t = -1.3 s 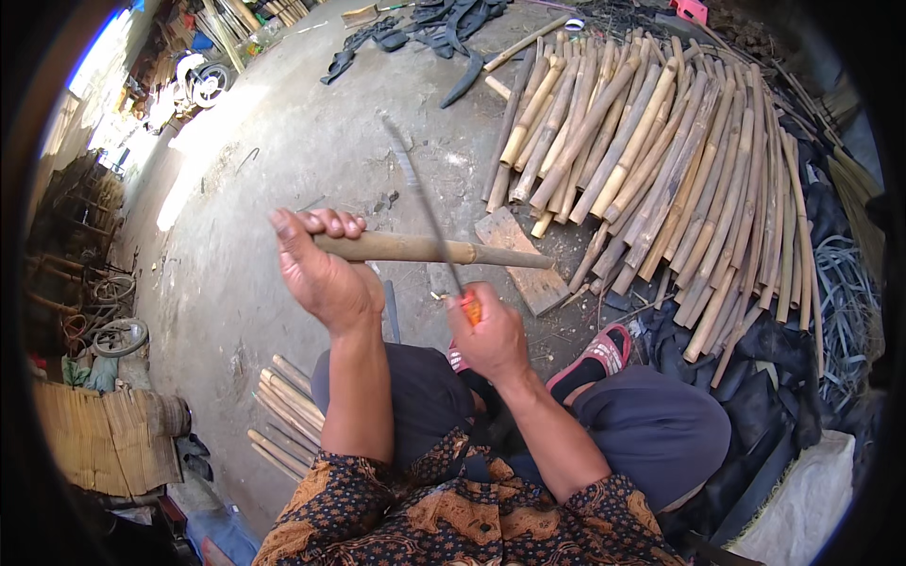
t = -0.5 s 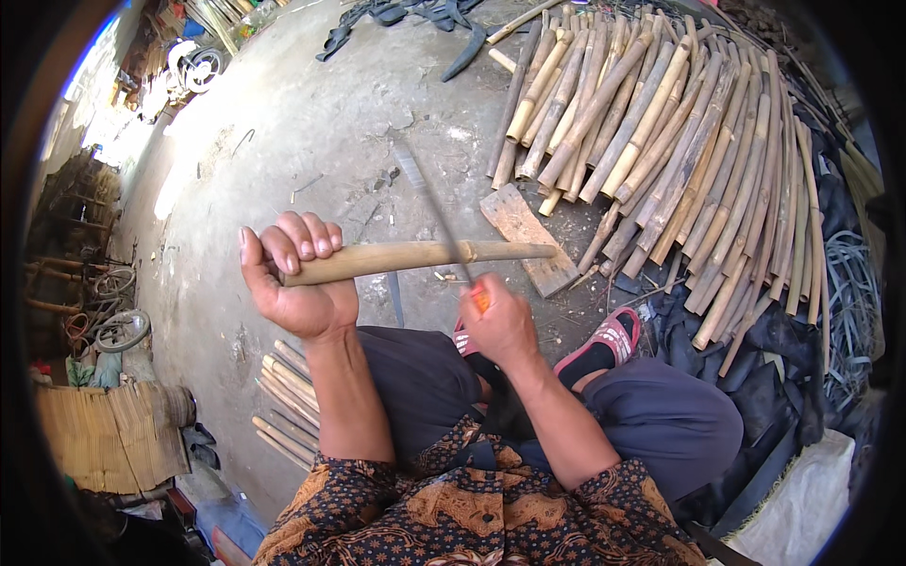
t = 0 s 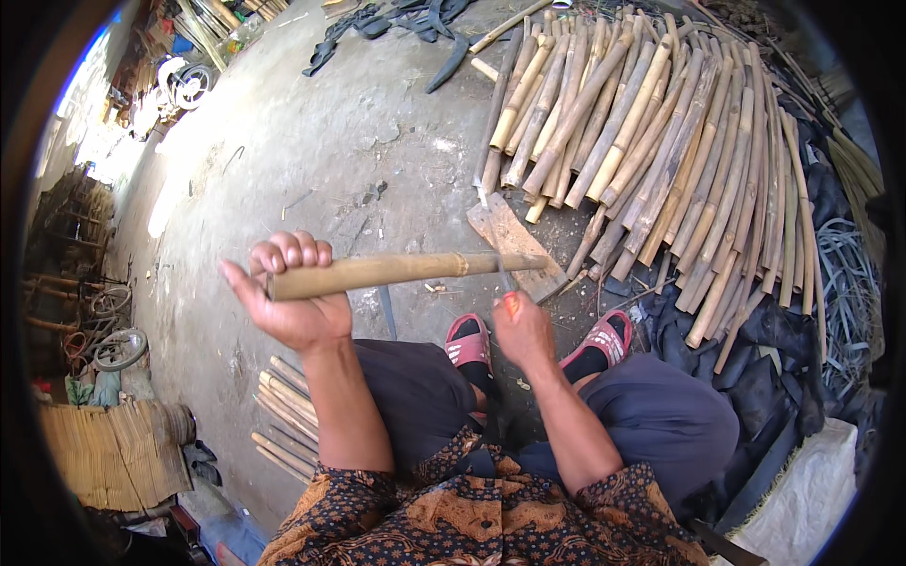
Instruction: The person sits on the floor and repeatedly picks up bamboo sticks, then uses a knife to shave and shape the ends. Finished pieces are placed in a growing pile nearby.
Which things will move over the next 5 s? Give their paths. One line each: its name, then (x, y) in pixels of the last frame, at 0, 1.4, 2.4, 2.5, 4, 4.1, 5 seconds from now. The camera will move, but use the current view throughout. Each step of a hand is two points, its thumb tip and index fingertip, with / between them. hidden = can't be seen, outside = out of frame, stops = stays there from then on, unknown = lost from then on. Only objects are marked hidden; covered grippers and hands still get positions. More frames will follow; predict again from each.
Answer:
knife with orange handle: (497, 248) (398, 244) (439, 236) (459, 236) (548, 275) (548, 276) hidden
tan bamboo stick: (411, 267) (416, 269) (427, 270) (425, 270) (216, 219) (224, 240) (329, 427)
left hand: (220, 268)/(273, 269) (222, 269)/(291, 260) (227, 277)/(302, 264) (227, 279)/(300, 264) (233, 207)/(237, 199) (229, 231)/(235, 227) (350, 440)/(335, 442)
right hand: (489, 297)/(500, 298) (466, 309)/(478, 305) (485, 298)/(496, 302) (486, 297)/(497, 301) (543, 319)/(550, 323) (543, 318)/(550, 323) (559, 312)/(562, 322)

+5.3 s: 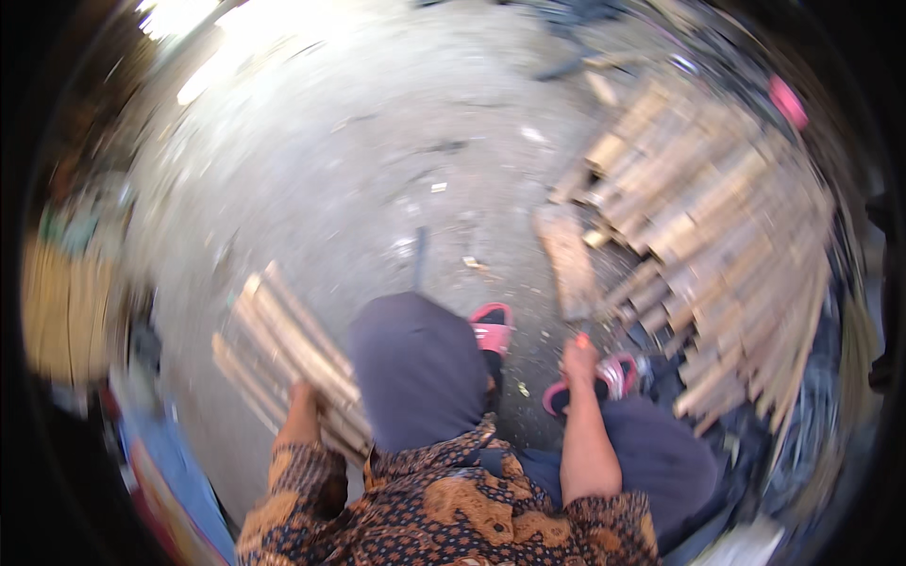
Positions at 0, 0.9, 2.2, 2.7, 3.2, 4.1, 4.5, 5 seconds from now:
knife with orange handle: hidden (579, 298) (616, 301) (595, 267) (574, 279) (574, 286) (583, 287) (560, 255)
yellowish bamboo stick: hidden hidden (634, 163) (574, 184) (515, 196) (498, 207) (505, 212) (515, 218)
left hand: (322, 396)/(315, 389) (671, 370)/(660, 357) (649, 205)/(637, 192) (501, 21)/(488, 18) (364, 48)/(380, 60) (314, 71)/(362, 86) (317, 64)/(368, 82) (340, 52)/(376, 77)
right hand: (570, 341)/(570, 350) (567, 320)/(560, 316) (589, 334)/(585, 338) (577, 306)/(580, 310) (555, 307)/(558, 312) stops

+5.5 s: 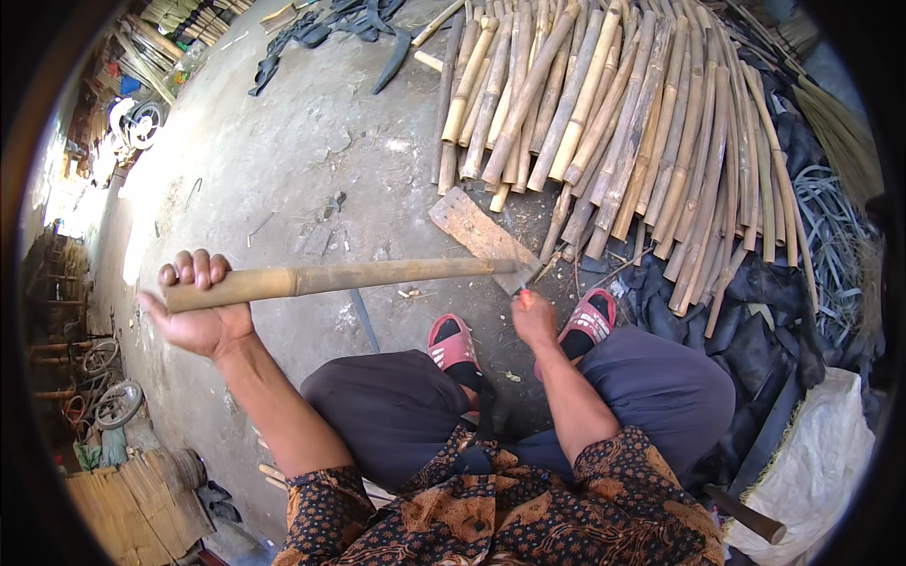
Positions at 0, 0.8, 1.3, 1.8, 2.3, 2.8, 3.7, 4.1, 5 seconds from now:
knife with orange handle: (518, 265) (458, 241) (517, 265) (486, 251) (483, 249) (540, 275) (532, 272) (521, 274) (523, 303)
yellowish bamboo stick: (344, 276) (346, 264) (344, 262) (349, 265) (353, 267) (340, 248) hidden hidden hidden
left hand: (141, 287)/(172, 278) (150, 267)/(179, 264) (154, 285)/(184, 262) (163, 261)/(182, 262) (142, 270)/(181, 249) (370, 249)/(373, 247) (309, 395)/(311, 401) (483, 192)/(472, 188) (622, 180)/(624, 196)
right hand: (510, 295)/(517, 297) (494, 291)/(500, 289) (507, 296)/(514, 300) (496, 295)/(504, 296) (500, 299)/(507, 298) (540, 306)/(546, 309) (534, 301)/(539, 309) (515, 305)/(521, 306) (514, 301)/(516, 307)

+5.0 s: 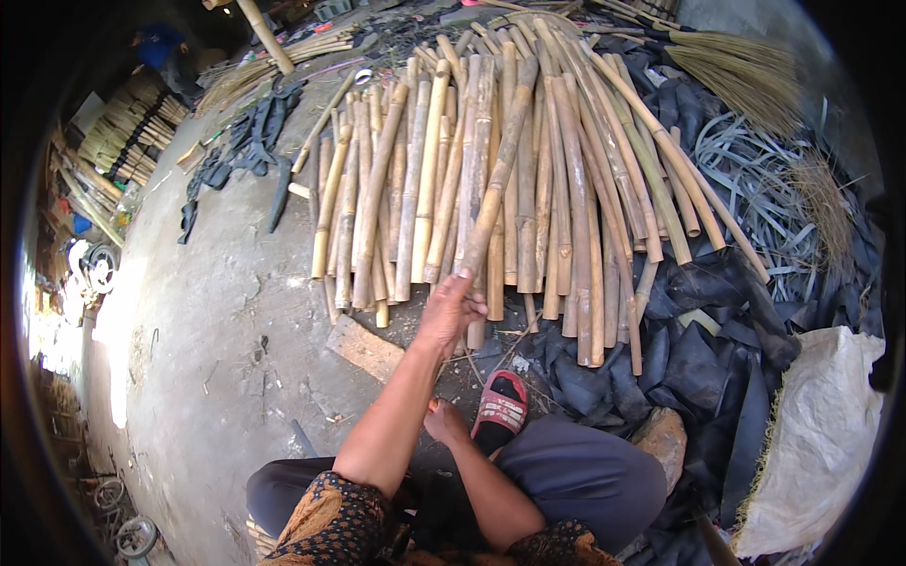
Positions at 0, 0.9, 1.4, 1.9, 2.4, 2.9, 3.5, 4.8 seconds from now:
knife with orange handle: (432, 405) (390, 366) (349, 384) (362, 372) (365, 333) (356, 327) (359, 353) (368, 341)
brownish bamboo stick: (501, 173) (207, 422) (210, 442) (186, 430) (178, 433) (177, 422) stops
left hand: (458, 270)/(472, 282) (117, 430)/(125, 424) (123, 448)/(136, 435) (109, 410)/(129, 400) (110, 405)/(129, 389) (107, 390)/(126, 377) (105, 383)/(124, 369) (104, 367)/(124, 352)
right hand: (421, 407)/(429, 410) (388, 406)/(393, 412) (359, 410)/(371, 405) (362, 396)/(377, 395) (371, 392)/(383, 389) (366, 391)/(377, 387) (375, 394)/(391, 401) (365, 399)/(379, 394)

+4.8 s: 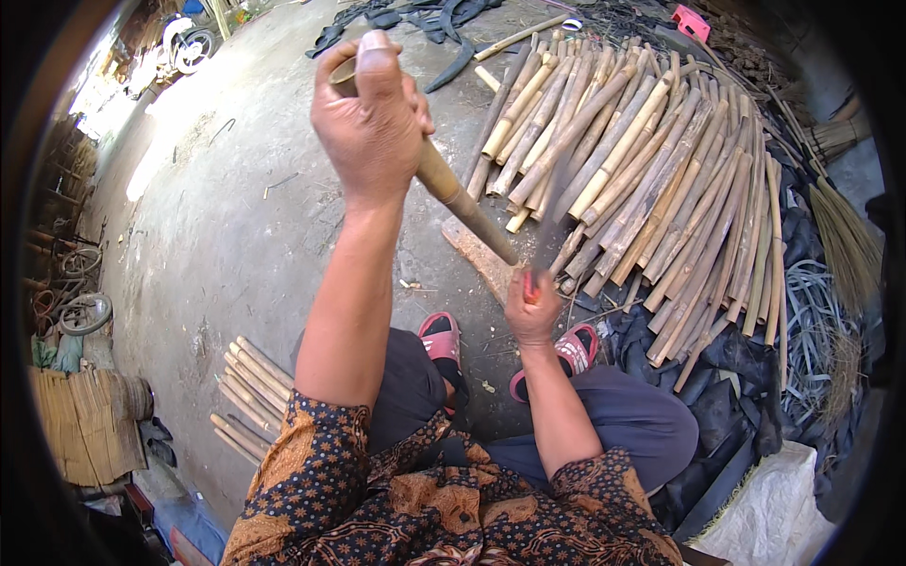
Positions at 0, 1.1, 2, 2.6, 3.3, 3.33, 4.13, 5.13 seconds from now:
knife with orange handle: (545, 233) (530, 282) (516, 273) (486, 222) (494, 169) (497, 169) (530, 159) (516, 227)
brownish bamboo stick: (436, 175) (415, 184) (408, 204) (442, 204) (474, 218) (473, 218) (492, 215) (482, 220)
left hand: (380, 41)/(394, 58) (316, 67)/(357, 67) (228, 136)/(285, 141) (259, 169)/(333, 159) (349, 155)/(408, 180) (350, 155)/(408, 177) (382, 137)/(434, 165) (319, 161)/(411, 171)
right hand: (511, 279)/(518, 283) (514, 305)/(511, 322) (499, 296)/(504, 302) (484, 276)/(494, 281) (486, 281)/(496, 285) (486, 283)/(495, 286) (505, 282)/(518, 281) (502, 272)/(509, 284)

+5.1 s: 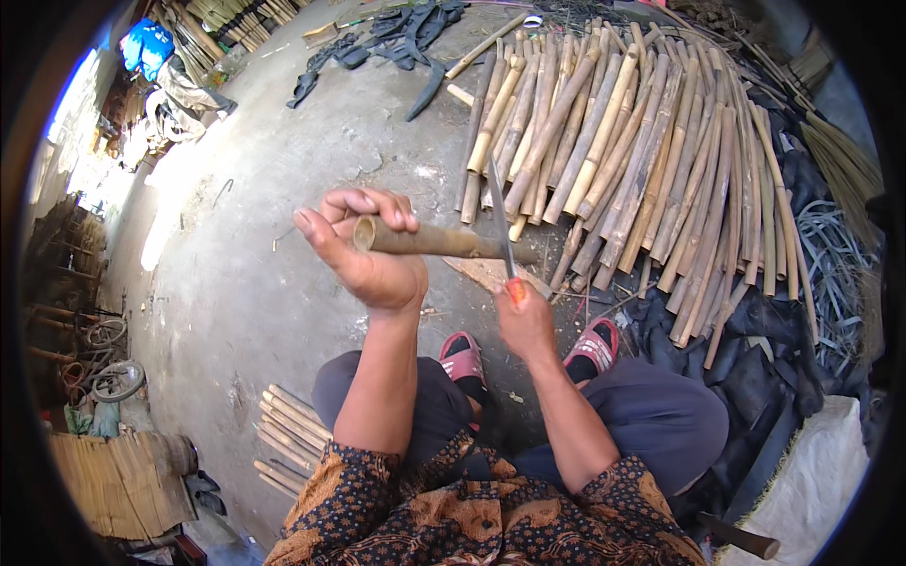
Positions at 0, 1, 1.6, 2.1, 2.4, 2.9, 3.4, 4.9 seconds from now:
knife with orange handle: (504, 238) (488, 253) (496, 236) (546, 281) (546, 282) (547, 284) (547, 287) hidden
brownish bamboo stick: (446, 242) (447, 255) (459, 251) (449, 261) (396, 285) (293, 410) (319, 485) hidden
left hand: (287, 221)/(371, 211) (276, 234)/(345, 221) (287, 223)/(368, 244) (401, 193)/(443, 240) (393, 272)/(400, 286) (302, 420)/(298, 418) (347, 493)/(336, 500) (681, 282)/(667, 270)
right hand: (498, 285)/(509, 294) (479, 296)/(493, 303) (493, 288)/(506, 294) (540, 317)/(545, 322) (537, 311)/(538, 325) (543, 311)/(546, 324) (546, 313)/(550, 323) (512, 342)/(501, 334)

